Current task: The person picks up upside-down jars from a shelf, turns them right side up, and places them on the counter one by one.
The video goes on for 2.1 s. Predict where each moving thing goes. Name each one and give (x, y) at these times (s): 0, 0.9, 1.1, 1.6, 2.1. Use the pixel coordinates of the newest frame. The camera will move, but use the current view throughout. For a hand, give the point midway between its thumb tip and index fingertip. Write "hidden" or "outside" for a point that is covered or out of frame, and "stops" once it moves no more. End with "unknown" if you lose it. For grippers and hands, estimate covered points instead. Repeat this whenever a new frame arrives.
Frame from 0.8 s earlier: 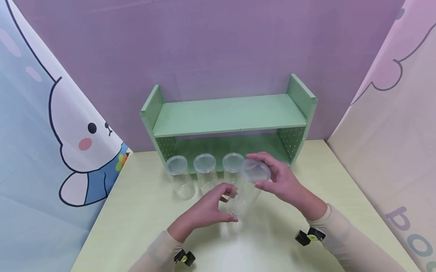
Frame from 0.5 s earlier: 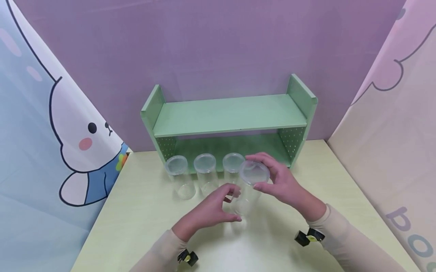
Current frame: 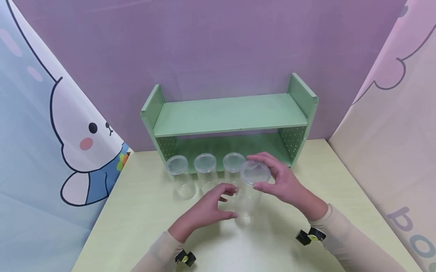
clear plastic jar with lid: (251, 192) (267, 169) (267, 168) (265, 172) (264, 173)
left hand: (235, 202) (226, 204) stops
right hand: (249, 173) (265, 153) (265, 153) (262, 158) (261, 159)

